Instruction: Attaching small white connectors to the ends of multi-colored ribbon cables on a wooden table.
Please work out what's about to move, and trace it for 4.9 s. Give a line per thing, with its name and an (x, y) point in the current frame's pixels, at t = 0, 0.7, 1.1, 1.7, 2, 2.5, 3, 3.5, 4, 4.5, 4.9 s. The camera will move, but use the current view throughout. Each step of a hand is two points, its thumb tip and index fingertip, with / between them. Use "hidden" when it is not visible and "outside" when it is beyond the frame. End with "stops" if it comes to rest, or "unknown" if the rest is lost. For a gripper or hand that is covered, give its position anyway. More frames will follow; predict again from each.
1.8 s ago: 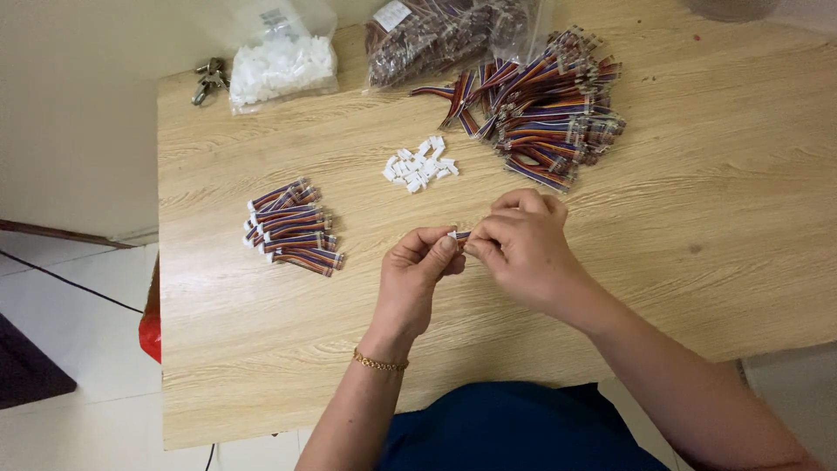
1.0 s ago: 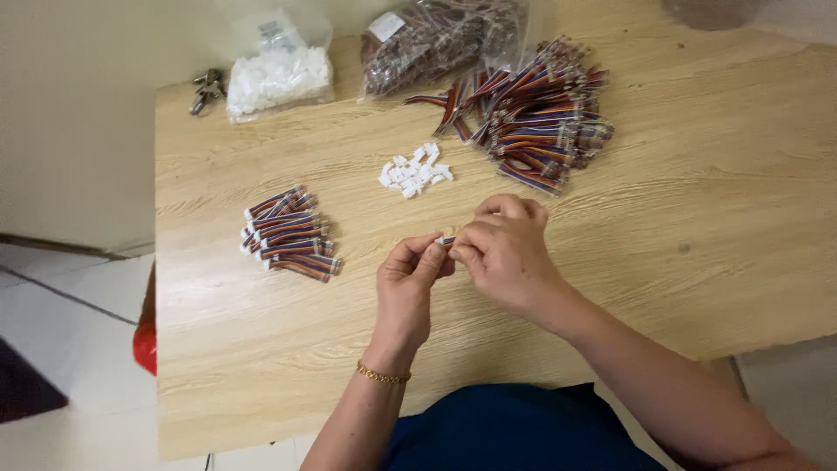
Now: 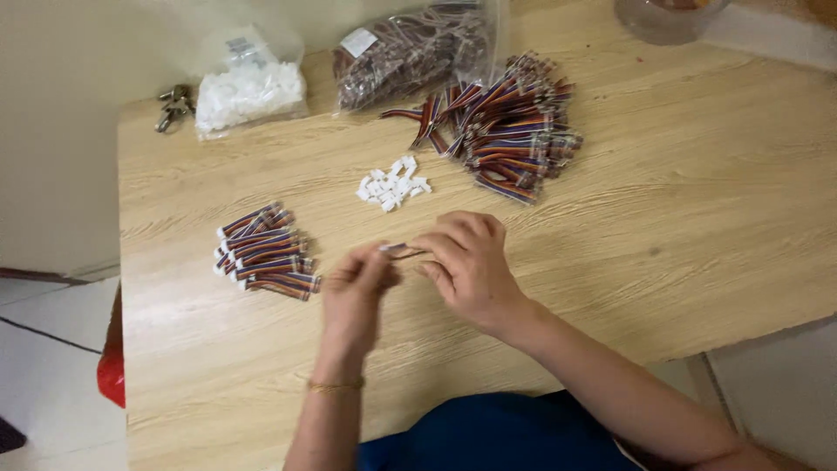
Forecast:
ribbon cable with white connector: (407, 251) (273, 262) (266, 279) hidden hidden hidden hidden hidden hidden hidden hidden
multi-colored ribbon cable: (505, 190) (505, 191) (493, 243) (461, 282) (459, 274) (459, 273) (459, 271) (461, 272) (467, 256) (451, 268) (441, 272)
left hand: (383, 254)/(386, 251) (282, 266)/(257, 247) (475, 270)/(469, 233) (469, 286)/(472, 288) (460, 279)/(462, 283) (462, 275)/(470, 275) (458, 275)/(468, 278) (458, 276)/(466, 283) (443, 273)/(450, 277) (444, 277)/(445, 276) (435, 276)/(435, 274)
right hand: (418, 263)/(416, 247) (525, 207)/(546, 188) (504, 247)/(505, 221) (462, 247)/(459, 247) (464, 243)/(460, 246) (463, 244)/(461, 245) (466, 246)/(463, 247) (468, 241)/(465, 247) (493, 228)/(489, 226) (458, 267)/(456, 263) (443, 272)/(451, 275)

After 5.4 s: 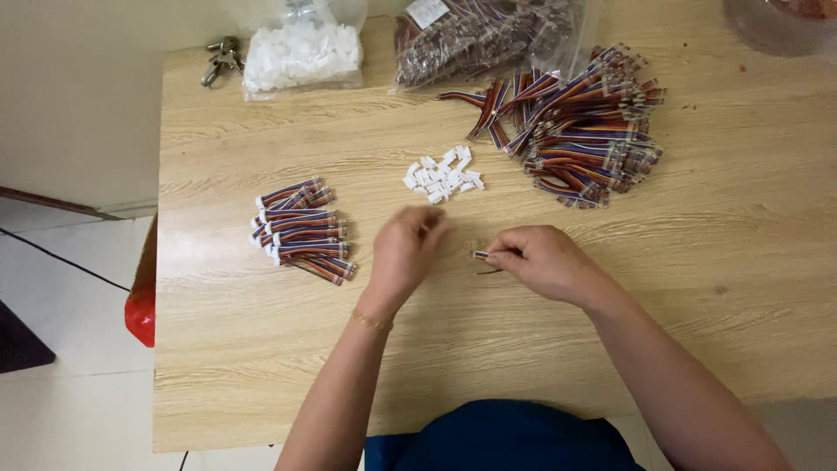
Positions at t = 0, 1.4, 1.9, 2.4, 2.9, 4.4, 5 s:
multi-colored ribbon cable: (489, 258) (492, 291) (492, 298) (494, 299) (494, 298) stops
small white connector: hidden (455, 277) (466, 289) (470, 293) (470, 290) (471, 289) (473, 283)
left hand: (448, 227)/(442, 217) (455, 285)/(456, 265) (460, 289)/(470, 268) (462, 292)/(473, 276) (461, 288)/(474, 273) stops
right hand: (493, 259)/(492, 265) (494, 291)/(496, 299) (499, 307)/(500, 317) (502, 305)/(503, 315) (501, 304)/(504, 312) (506, 298)/(512, 312) (499, 296)/(511, 304)

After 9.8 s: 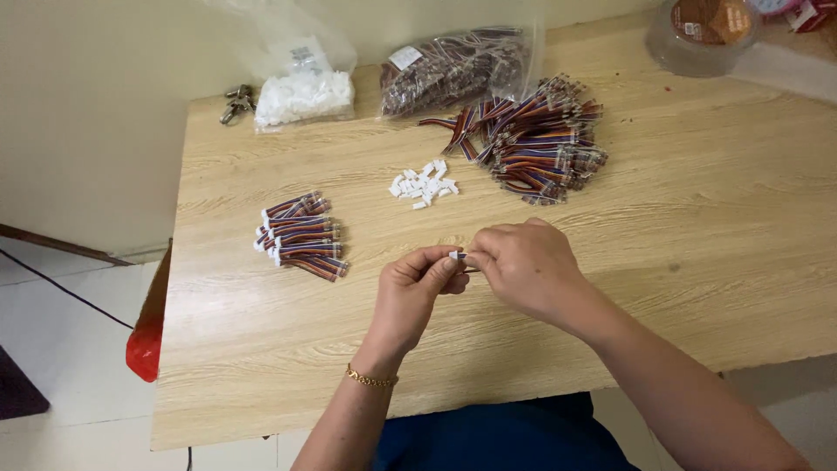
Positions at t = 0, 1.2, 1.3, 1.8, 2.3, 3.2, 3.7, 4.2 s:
multi-colored ribbon cable: (468, 259) (470, 265) (470, 266) (483, 269) (483, 268) (480, 267) (469, 275) (468, 275)
small white connector: (454, 255) (452, 259) (452, 262) (453, 262) (456, 264) (455, 264) (455, 272) (454, 272)
right hand: (473, 253)/(482, 263) (468, 271)/(483, 278) (470, 271)/(483, 280) (473, 282)/(487, 284) (473, 275)/(483, 277) (470, 278)/(480, 280) (474, 281)/(480, 286) (471, 272)/(479, 285)

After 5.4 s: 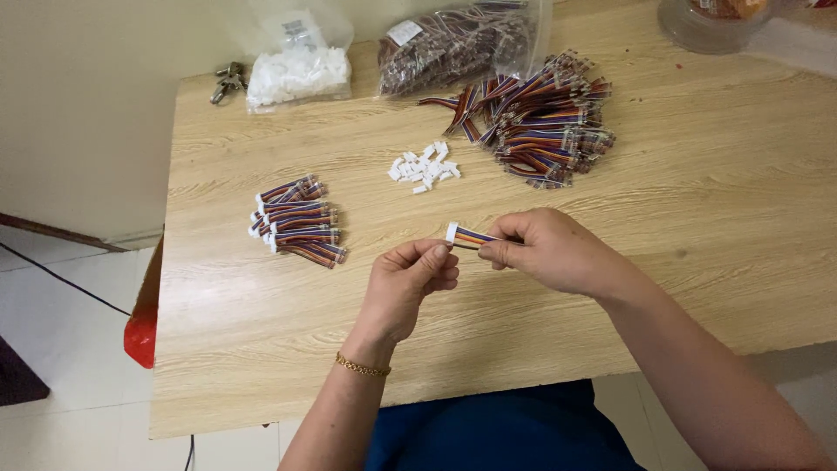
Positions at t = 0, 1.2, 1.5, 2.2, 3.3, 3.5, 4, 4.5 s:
multi-colored ribbon cable: (481, 241) (477, 251) (467, 252) (465, 253) stops
small white connector: (451, 233) (447, 249) (443, 247) (445, 252) stops
right hand: (485, 251)/(494, 265) (469, 259)/(475, 263) (472, 280)/(482, 285) (475, 261)/(485, 269) (469, 259)/(479, 266) stops

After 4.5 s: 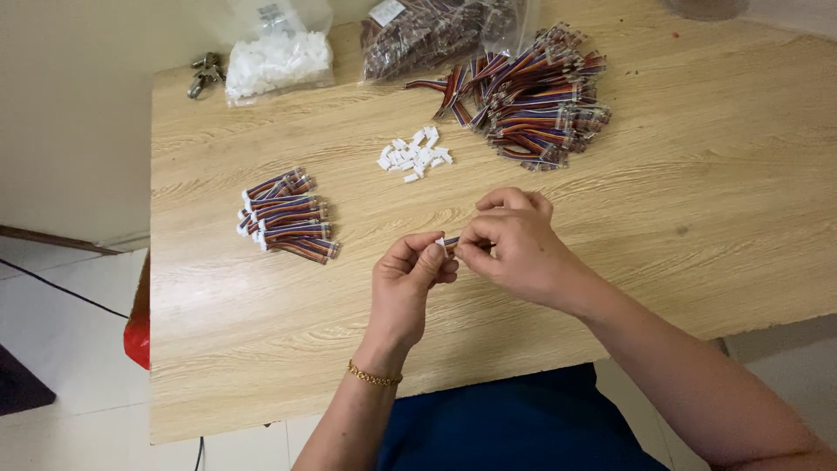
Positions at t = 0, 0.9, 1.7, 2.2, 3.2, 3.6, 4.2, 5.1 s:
multi-colored ribbon cable: (455, 243) (328, 221) (294, 233) stops
small white connector: (441, 243) (291, 227) (259, 239) stops
multi-colored ribbon cable: hidden hidden (532, 172) (492, 242) (484, 254) (480, 253) (484, 248) (464, 256)
left hand: (437, 248)/(441, 237) (293, 227)/(294, 219) (347, 229)/(336, 209) (477, 249)/(480, 251) (471, 264)/(478, 275) (450, 271)/(459, 279) (447, 270)/(456, 278) (457, 261)/(456, 260)
right hand: (461, 250)/(472, 255) (532, 185)/(530, 165) (562, 184)/(568, 188) (504, 224)/(498, 225) (495, 246)/(485, 239) (514, 232)/(506, 214) (520, 231)/(516, 201) (464, 245)/(469, 253)

